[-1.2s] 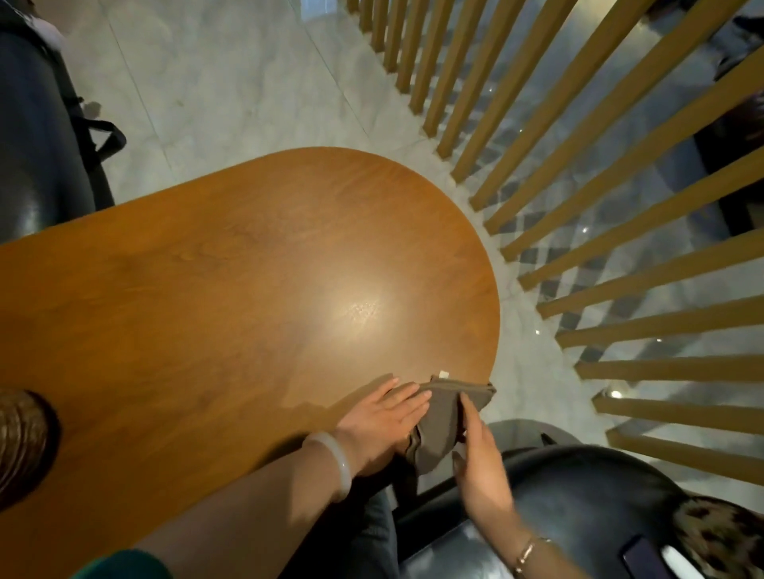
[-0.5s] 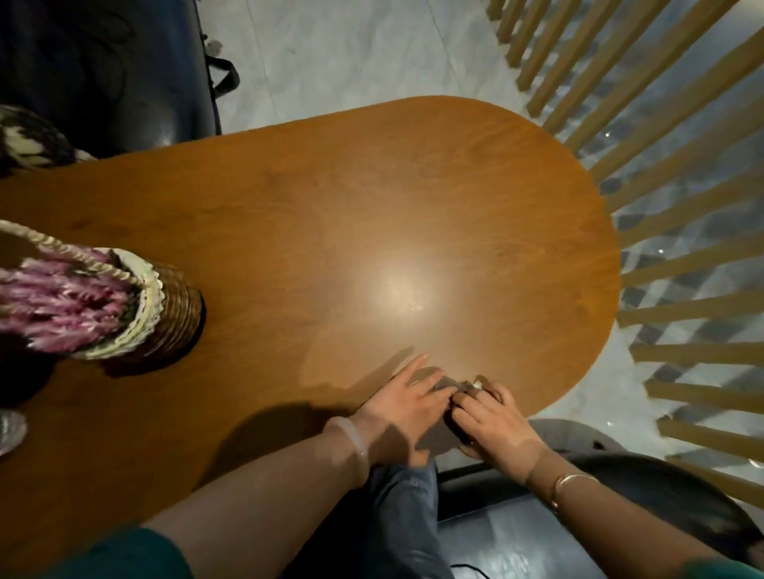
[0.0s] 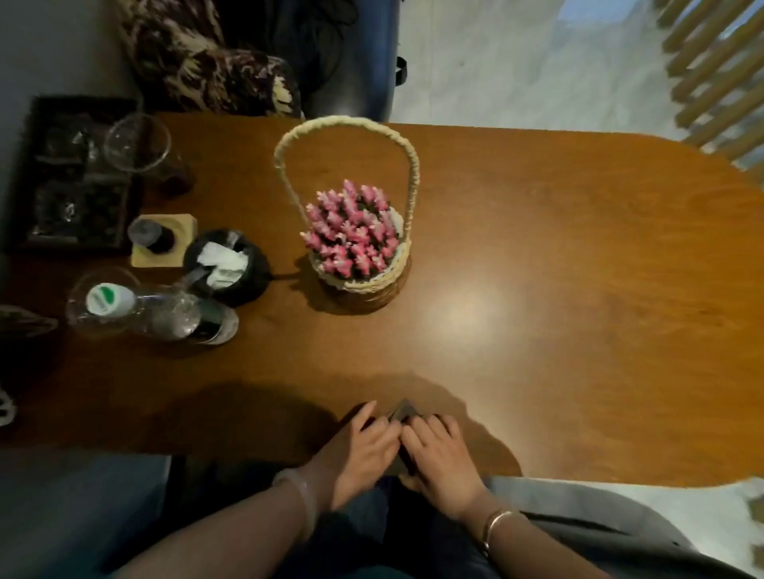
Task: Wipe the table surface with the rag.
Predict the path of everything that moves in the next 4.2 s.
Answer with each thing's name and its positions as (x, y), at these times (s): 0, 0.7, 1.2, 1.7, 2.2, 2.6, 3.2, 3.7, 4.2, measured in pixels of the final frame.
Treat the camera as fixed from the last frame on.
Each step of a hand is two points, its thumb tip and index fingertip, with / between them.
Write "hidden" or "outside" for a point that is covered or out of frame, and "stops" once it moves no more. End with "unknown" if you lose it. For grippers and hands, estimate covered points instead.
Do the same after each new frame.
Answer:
gray-brown folded rag: (403, 427) (283, 446) (264, 443) (115, 427) (57, 421) (56, 429) (50, 432) (67, 421) (96, 404)
left hand: (378, 464)/(374, 448) (289, 466)/(259, 471) (258, 458)/(265, 439) (91, 447)/(125, 432) (49, 438)/(55, 434) (54, 433)/(53, 438) (24, 458)/(19, 421) (25, 415)/(33, 410) (54, 404)/(45, 375)
right hand: (407, 498)/(403, 446) (316, 463)/(296, 424) (313, 458)/(269, 433) (163, 444)/(131, 416) (85, 424)/(67, 408) (48, 458)/(82, 428) (81, 447)/(84, 392) (99, 408)/(112, 403) (133, 409)/(157, 389)

